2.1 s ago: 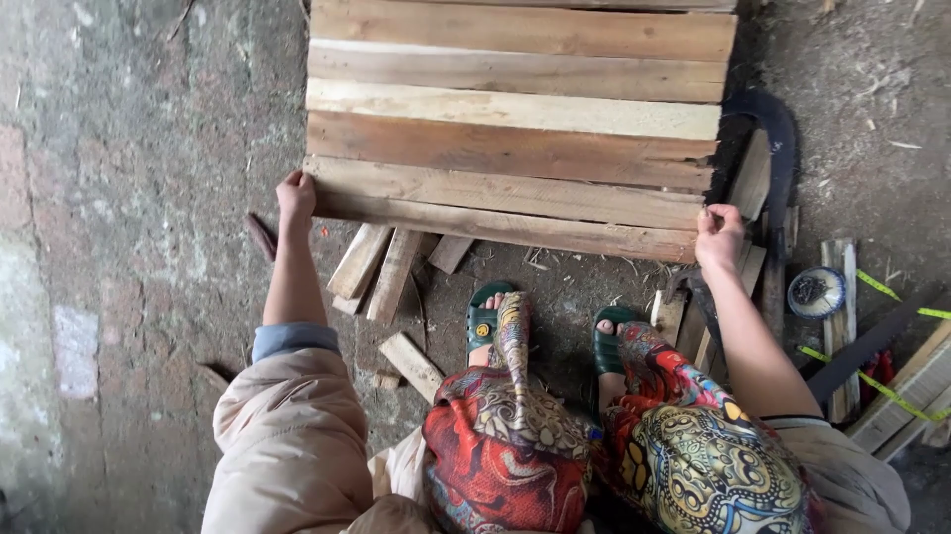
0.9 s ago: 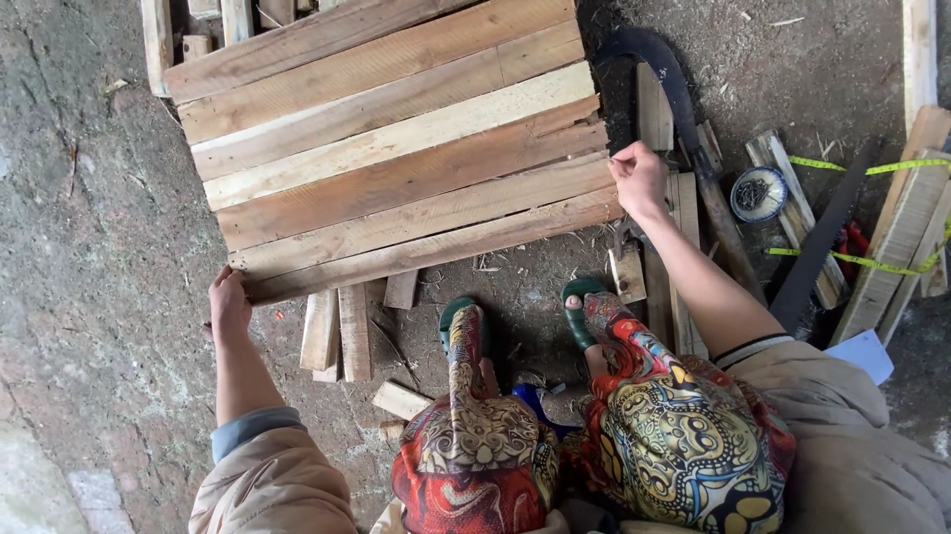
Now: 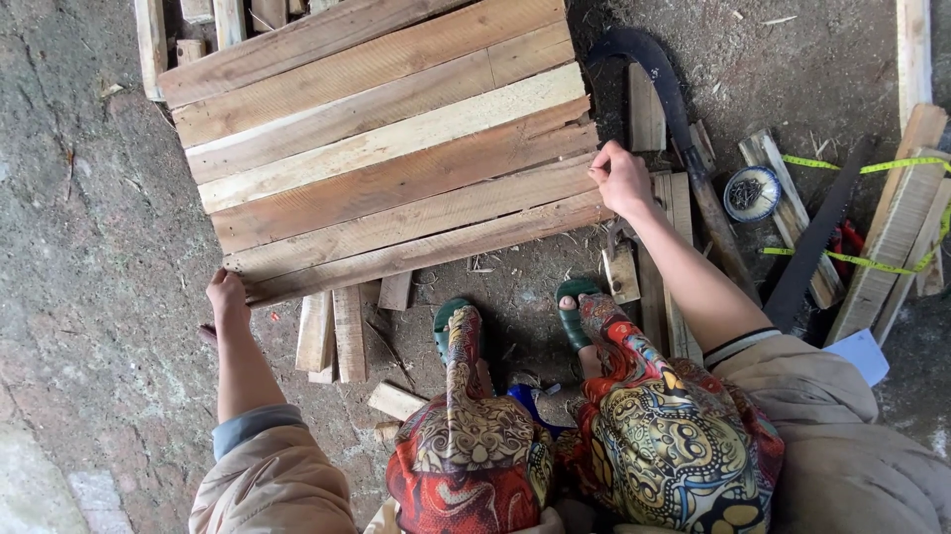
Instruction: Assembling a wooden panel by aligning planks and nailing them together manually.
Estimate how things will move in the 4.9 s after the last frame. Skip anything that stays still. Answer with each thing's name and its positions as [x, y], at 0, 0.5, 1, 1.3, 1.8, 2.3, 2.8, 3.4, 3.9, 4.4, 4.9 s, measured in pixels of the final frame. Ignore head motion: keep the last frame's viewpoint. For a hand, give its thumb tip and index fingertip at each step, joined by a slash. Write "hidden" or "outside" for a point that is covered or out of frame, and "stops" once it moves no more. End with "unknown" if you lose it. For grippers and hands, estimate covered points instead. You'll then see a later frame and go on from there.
left hand: [228, 268]/[226, 253] [227, 263]/[227, 254] [441, 207]/[404, 157] [509, 212]/[477, 148] [509, 209]/[477, 147] unknown
right hand: [588, 175]/[591, 170] [586, 177]/[588, 172] [583, 172]/[584, 169] [577, 171]/[579, 168] [577, 168]/[579, 165] [585, 155]/[587, 152] [590, 161]/[589, 163] [574, 164]/[574, 161] [530, 176]/[530, 184] [524, 191]/[532, 213] [573, 138]/[571, 147]

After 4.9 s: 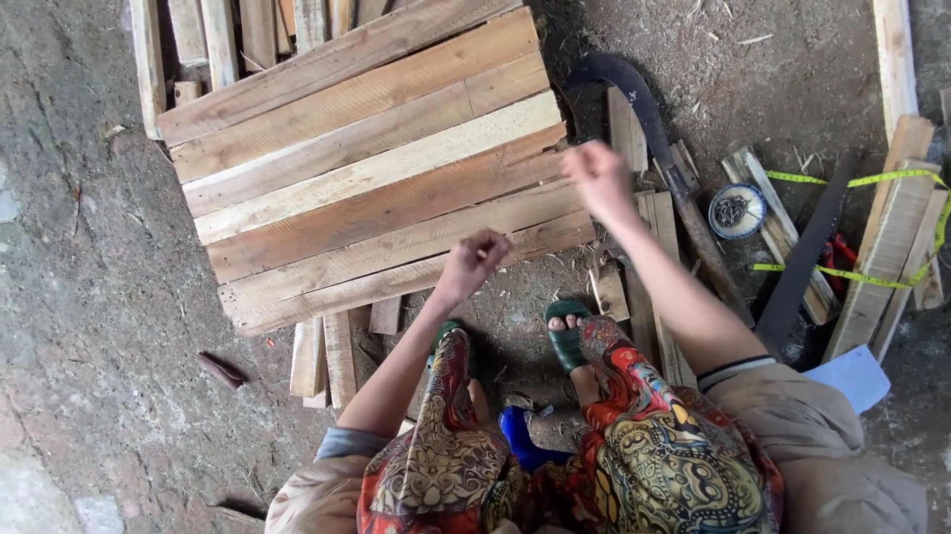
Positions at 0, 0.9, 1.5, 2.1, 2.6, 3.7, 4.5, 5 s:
dark wooden support batten: hidden hidden [602, 225] [601, 208] [597, 211] [609, 239] [586, 177] [586, 177]
left hand: [507, 249]/[511, 248] [482, 266]/[492, 254] [490, 273]/[497, 257] [488, 279]/[494, 261] [488, 282]/[494, 265] [491, 280]/[498, 264] [496, 279]/[502, 284] [502, 258]/[502, 253]
right hand: [563, 160]/[562, 168] [589, 180]/[586, 186] [599, 236]/[589, 216] [557, 246]/[578, 195] [553, 240]/[570, 201] [568, 263]/[588, 229] [570, 231]/[585, 195] [557, 229]/[579, 186]

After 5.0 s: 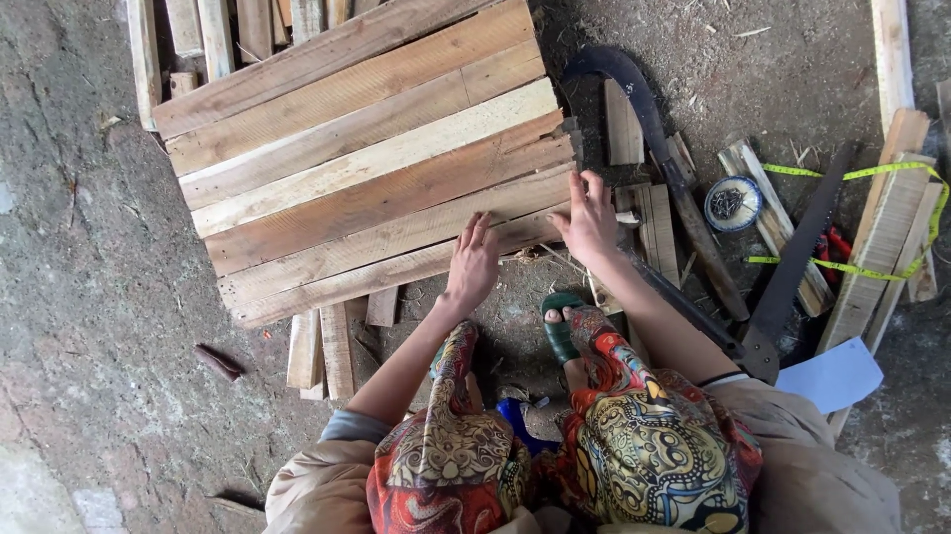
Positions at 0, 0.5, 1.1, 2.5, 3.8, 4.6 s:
claw hammer: [658, 283] [658, 283] [658, 283] [658, 283] [658, 269] [606, 239]
left hand: [494, 245]/[495, 240] [494, 243]/[498, 234] [560, 189]/[563, 179] [566, 192]/[573, 185] [569, 197]/[571, 194] [562, 198]/[564, 196]
right hand: [550, 217]/[571, 174] [551, 220]/[571, 175] [547, 225]/[581, 174] [551, 238]/[581, 195] [628, 269]/[646, 267] [583, 243]/[598, 238]

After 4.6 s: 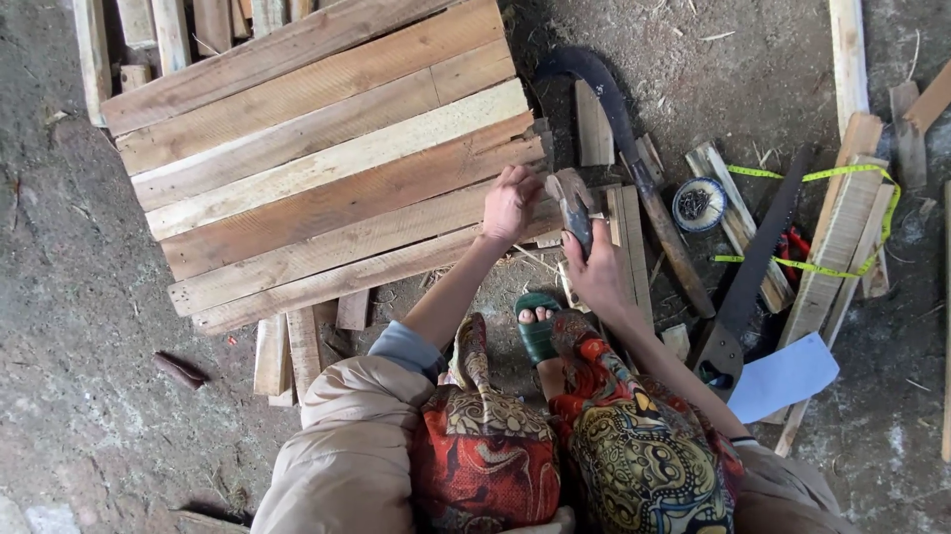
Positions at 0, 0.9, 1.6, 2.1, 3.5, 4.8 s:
claw hammer: [581, 231] [607, 247] [618, 280] hidden hidden [624, 264]
left hand: [538, 193]/[539, 192] [539, 199]/[542, 194] [535, 207]/[540, 201] [535, 205]/[536, 198] [544, 227]/[545, 202] [548, 196]/[548, 192]
right hand: [559, 236]/[574, 231] [585, 250]/[603, 245] [606, 281]/[620, 272] [540, 204]/[545, 199] [542, 198]/[547, 195] [611, 253]/[627, 245]

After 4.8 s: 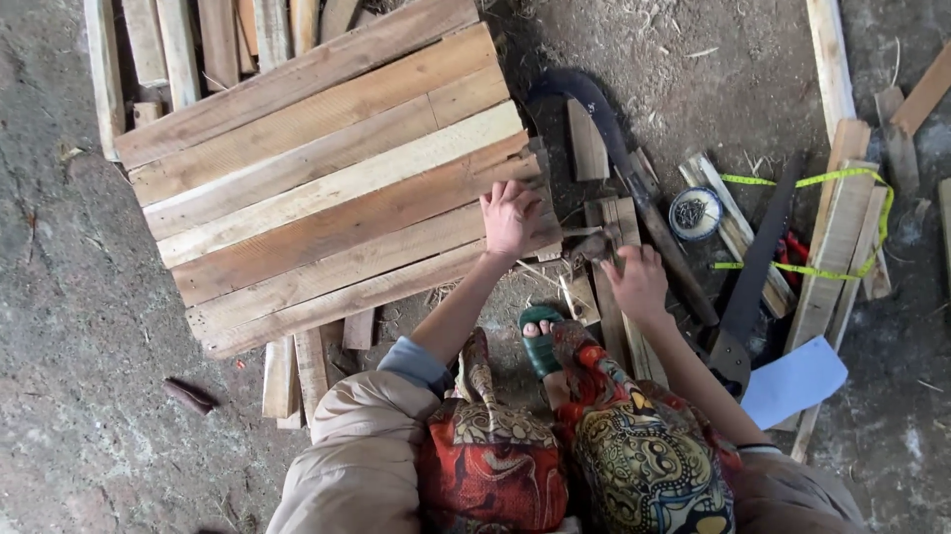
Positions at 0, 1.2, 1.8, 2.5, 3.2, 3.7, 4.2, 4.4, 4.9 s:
claw hammer: [618, 271] [567, 235] [569, 235] [590, 235] [579, 222] [576, 218] [568, 222] [566, 223] [587, 207]
left hand: [541, 208]/[540, 204] [534, 211]/[532, 208] [536, 208]/[534, 206] [524, 237]/[501, 197] [525, 244]/[488, 191] stops
right hand: [605, 261]/[621, 252] [549, 247]/[567, 239] [553, 242]/[571, 236] [567, 244]/[585, 241] [559, 233]/[576, 231] [559, 231]/[576, 230] [556, 229]/[569, 194] [557, 231]/[565, 195] [574, 214]/[588, 178]

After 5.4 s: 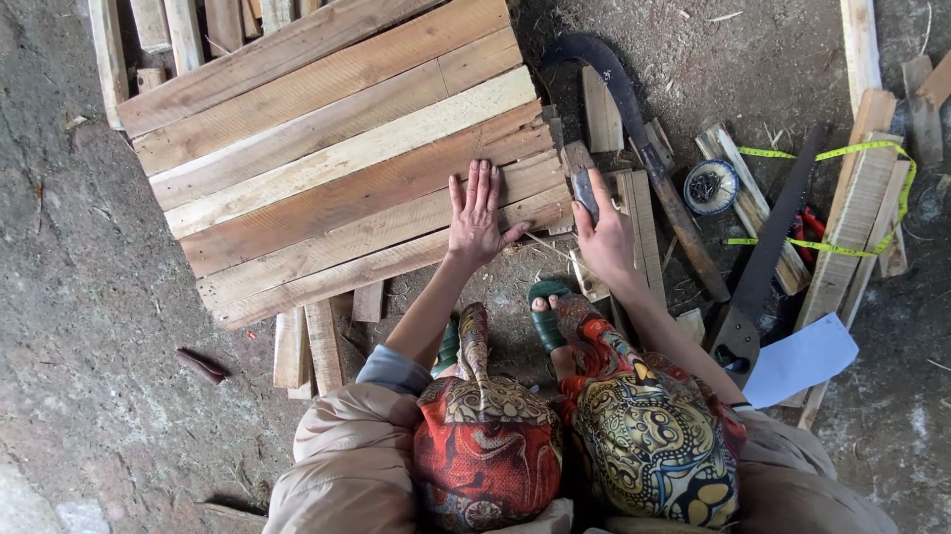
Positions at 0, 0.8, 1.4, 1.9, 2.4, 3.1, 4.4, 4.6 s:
claw hammer: [587, 196] [581, 201] [561, 236] [557, 226] [555, 223] [577, 206] [609, 203] [581, 200]
right hand: [571, 206]/[585, 171] [563, 214]/[573, 179] [556, 241]/[554, 205] [551, 230]/[543, 193] [550, 226]/[540, 188] [568, 213]/[575, 177] [580, 211]/[594, 174] [567, 213]/[577, 179]

